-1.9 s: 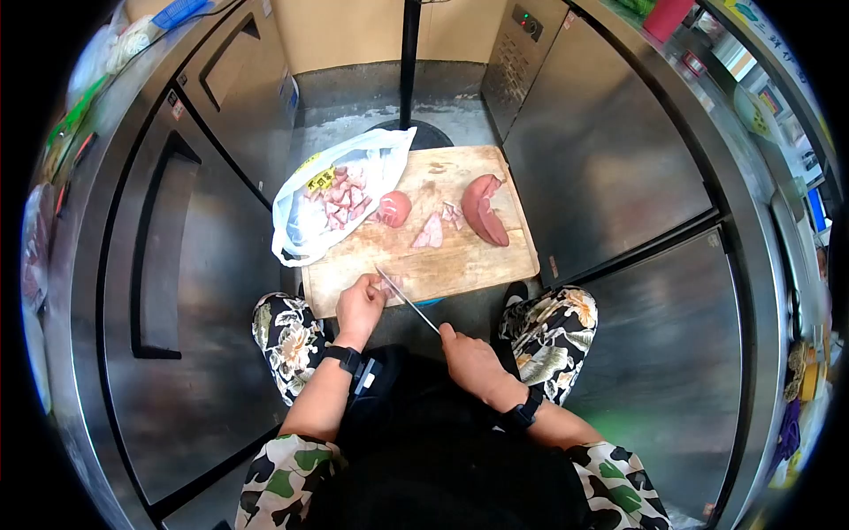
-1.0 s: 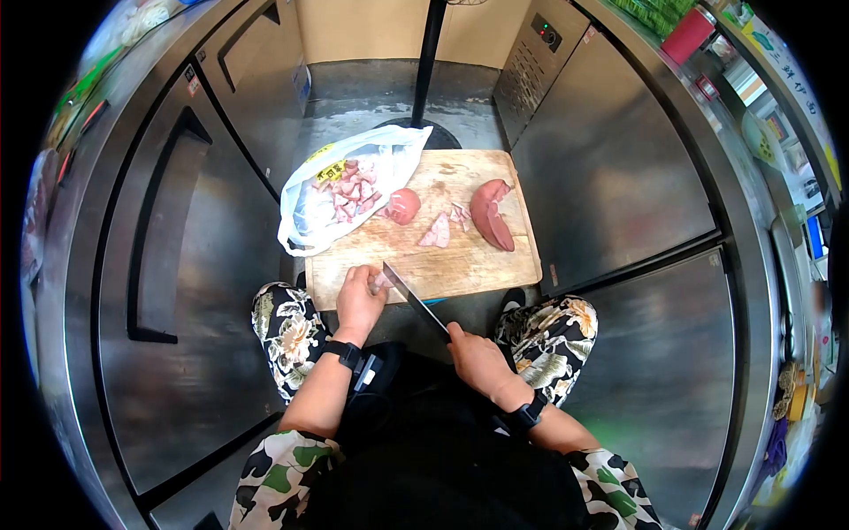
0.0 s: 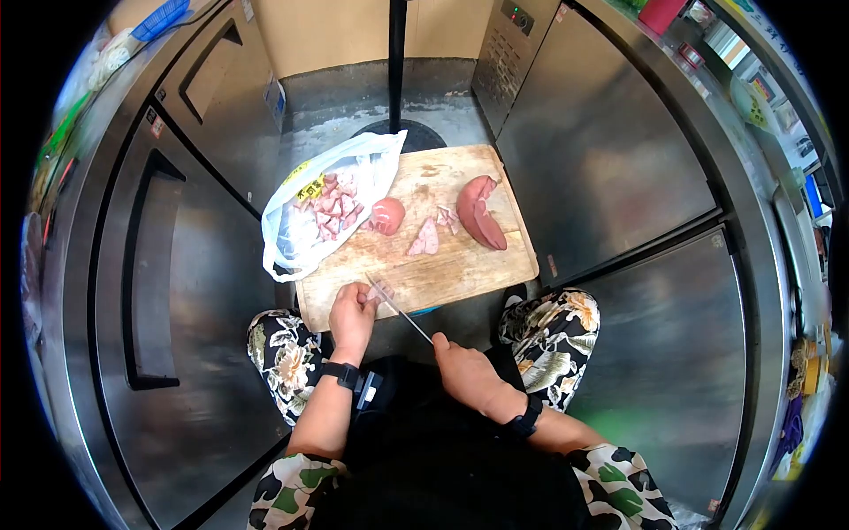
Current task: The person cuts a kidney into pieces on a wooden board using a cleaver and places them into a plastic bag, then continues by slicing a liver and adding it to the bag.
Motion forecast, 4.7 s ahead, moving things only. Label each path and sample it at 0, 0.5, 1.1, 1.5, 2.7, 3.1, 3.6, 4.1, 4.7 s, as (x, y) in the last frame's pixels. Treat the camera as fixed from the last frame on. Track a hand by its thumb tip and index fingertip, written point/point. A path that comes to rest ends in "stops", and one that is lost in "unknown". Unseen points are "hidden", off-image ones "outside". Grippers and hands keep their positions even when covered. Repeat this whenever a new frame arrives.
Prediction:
steel cleaver with wooden handle: (401, 311) (400, 310) (389, 297) (379, 293) (434, 296) (417, 308) (410, 314) (386, 297) (515, 263)
small pink kidney piece: (375, 293) (377, 293) (378, 288) (377, 290) (380, 284) (380, 295) (375, 298) (376, 297) (380, 229)
left hand: (375, 302)/(366, 295) (376, 303)/(366, 294) (374, 297)/(364, 295) (376, 301)/(369, 297) (370, 290)/(378, 273) (382, 308)/(371, 299) (380, 306)/(372, 298) (383, 309)/(370, 309) (390, 244)/(389, 234)
right hand: (447, 360)/(445, 350) (445, 358)/(442, 349) (433, 343)/(432, 332) (422, 335)/(420, 323) (460, 348)/(467, 324) (447, 354)/(455, 341) (442, 358)/(448, 345) (426, 342)/(425, 328) (516, 302)/(517, 288)

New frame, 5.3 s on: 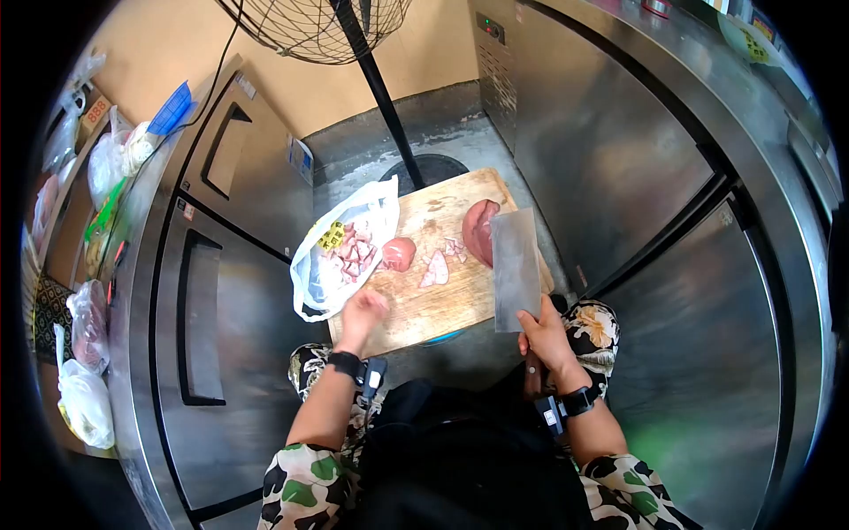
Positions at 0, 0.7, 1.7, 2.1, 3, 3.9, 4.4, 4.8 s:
steel cleaver with wooden handle: (516, 273) (518, 271) (516, 269) (498, 274) (414, 317) (412, 308) (478, 265) (512, 237)
small pale kidney chunk: hidden hidden (359, 232) (382, 286) (400, 311) (403, 315) (338, 261) hidden
left hand: (380, 303)/(382, 299) (361, 264)/(365, 256) (363, 249)/(361, 247) (375, 288)/(371, 281) (398, 317)/(391, 314) (403, 325)/(398, 311) (347, 263)/(344, 255) (425, 304)/(419, 294)
right hand: (519, 314)/(523, 300) (519, 313)/(524, 298) (517, 312)/(521, 300) (505, 320)/(510, 303) (451, 352)/(455, 340) (454, 338)/(448, 324) (494, 308)/(494, 289) (514, 272)/(517, 260)

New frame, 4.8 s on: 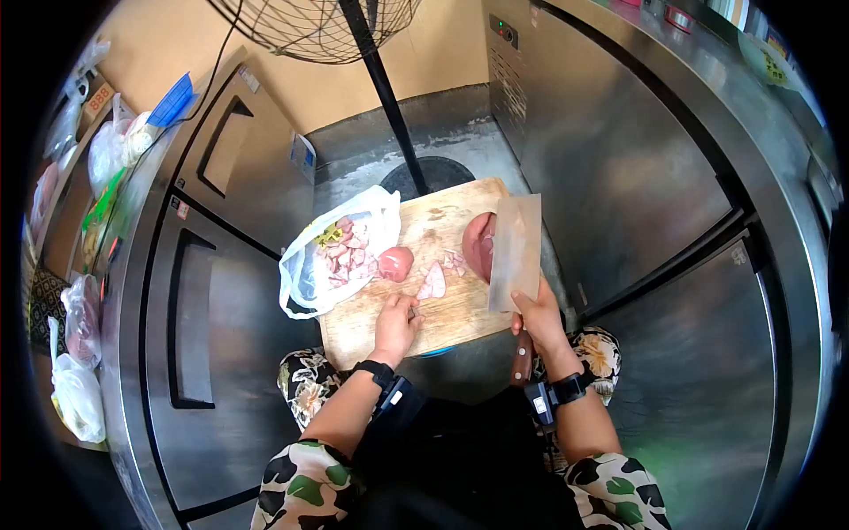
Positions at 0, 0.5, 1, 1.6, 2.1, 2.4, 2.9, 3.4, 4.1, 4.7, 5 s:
steel cleaver with wooden handle: (515, 256) (532, 246) (530, 244) (426, 315) (406, 339) (404, 340) (400, 336) (412, 333) (408, 345) (402, 348) (401, 349)
triangular pale kidney slice: (432, 282) (432, 282) (434, 286) (396, 322) (388, 330) (390, 329) (388, 325) (367, 323) (395, 309) stops
left hand: (420, 317)/(416, 306) (431, 269)/(429, 256) (433, 291)/(429, 273) (388, 338)/(379, 326) (389, 340)/(379, 333) (388, 340)/(379, 333) (386, 336)/(377, 332) (367, 324)/(363, 313) (390, 336)/(388, 328) stops
right hand: (514, 292)/(518, 280) (521, 285)/(526, 271) (519, 285)/(527, 269) (456, 360)/(462, 342) (441, 377)/(445, 363) (441, 379)/(443, 365) (438, 372)/(438, 358) (443, 373)/(447, 356) (438, 384)/(444, 369) (438, 390)/(443, 379) (437, 392)/(443, 380)

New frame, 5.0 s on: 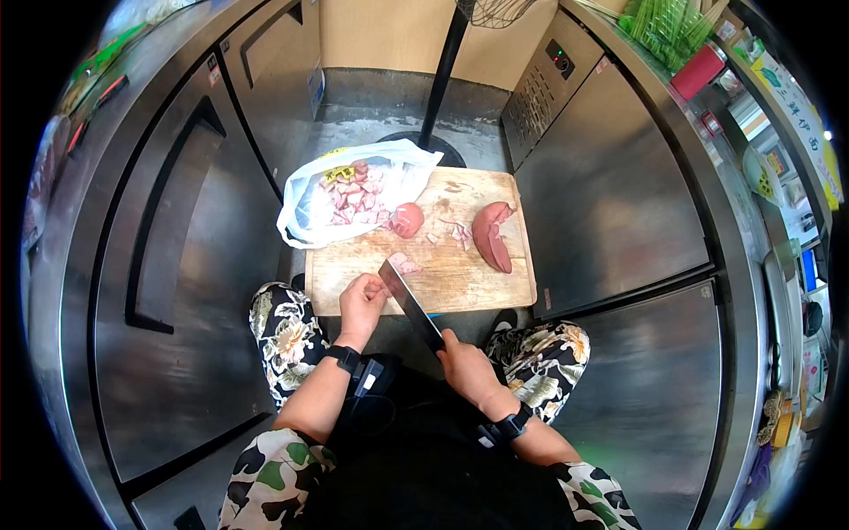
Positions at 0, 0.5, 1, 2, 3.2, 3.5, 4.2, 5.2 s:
steel cleaver with wooden handle: (410, 303) (411, 301) (410, 305) (408, 302) (401, 298) (395, 291) (389, 288) (416, 288)
left hand: (385, 292)/(380, 287) (385, 292)/(380, 286) (384, 292)/(380, 286) (380, 291)/(379, 287) (378, 292)/(377, 287) (379, 292)/(378, 286) (378, 288)/(374, 286) (371, 269)/(383, 267)
right hand: (440, 354)/(448, 343) (443, 353)/(449, 345) (442, 354)/(448, 346) (445, 352)/(447, 347) (438, 345)/(442, 336) (437, 338)/(432, 326) (421, 332)/(420, 322) (436, 326)/(425, 308)

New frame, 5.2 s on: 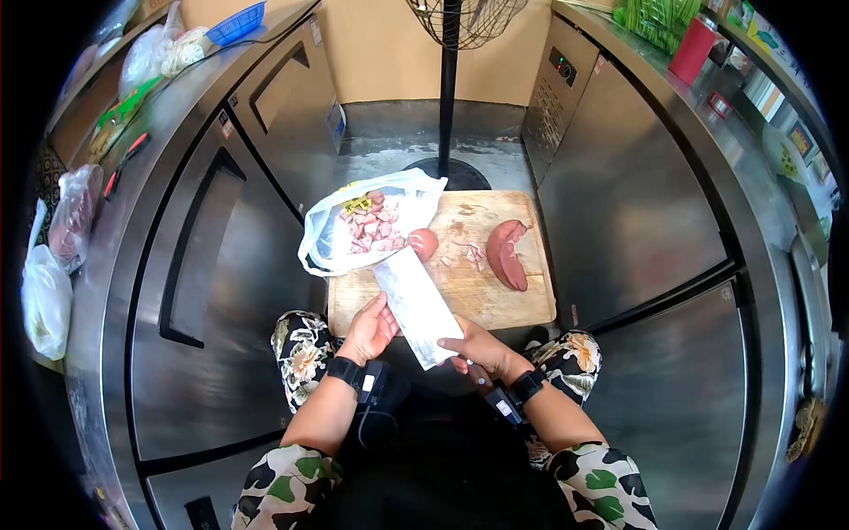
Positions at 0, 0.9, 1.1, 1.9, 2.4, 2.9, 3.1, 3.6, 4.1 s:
steel cleaver with wooden handle: (419, 307) (471, 264) (476, 263) (490, 257) stops
left hand: (382, 291)/(394, 290) (395, 303)/(386, 291) (395, 304)/(385, 299) (360, 269)/(365, 255) (364, 295)/(368, 294) (396, 277)/(394, 261) (389, 278)/(383, 262) (358, 241)/(349, 227) (387, 268)/(386, 263)
right hand: (438, 343)/(431, 326) (478, 308)/(475, 290) (479, 307)/(477, 290) (487, 303)/(491, 284) stops

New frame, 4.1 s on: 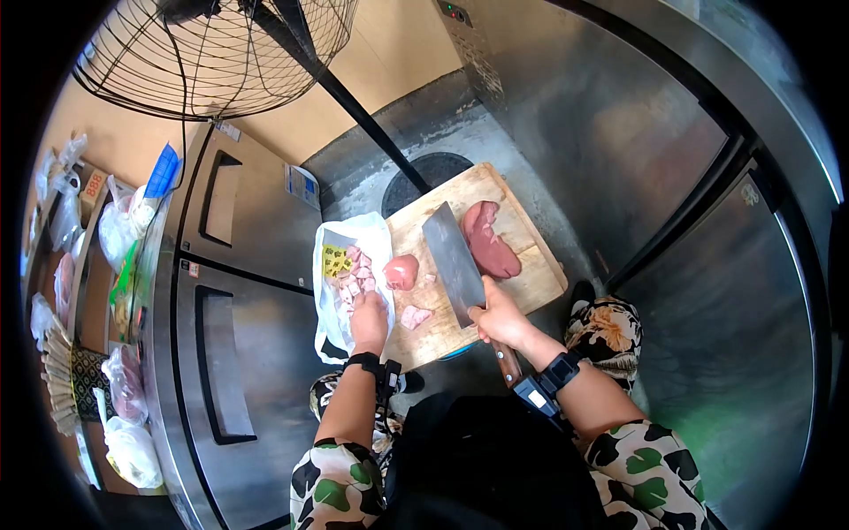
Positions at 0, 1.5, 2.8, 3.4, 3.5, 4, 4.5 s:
steel cleaver with wooden handle: (454, 264) (442, 339) (457, 319) (454, 329) (451, 332) (452, 340) (446, 346)
triangular pale kidney slice: (415, 317) (419, 328) (420, 318) (421, 338) stops
left hand: (381, 308)/(378, 305) (428, 335)/(413, 324) (423, 319)/(416, 311) (371, 307)/(366, 300) (415, 333)/(403, 327) (417, 346)/(407, 329) (424, 345)/(408, 327)
right hand: (470, 310)/(472, 288) (482, 373)/(484, 361) (480, 363)/(481, 342) (478, 375)/(482, 354) (479, 377)/(484, 355) (482, 379)/(488, 362) (480, 381)/(483, 366)

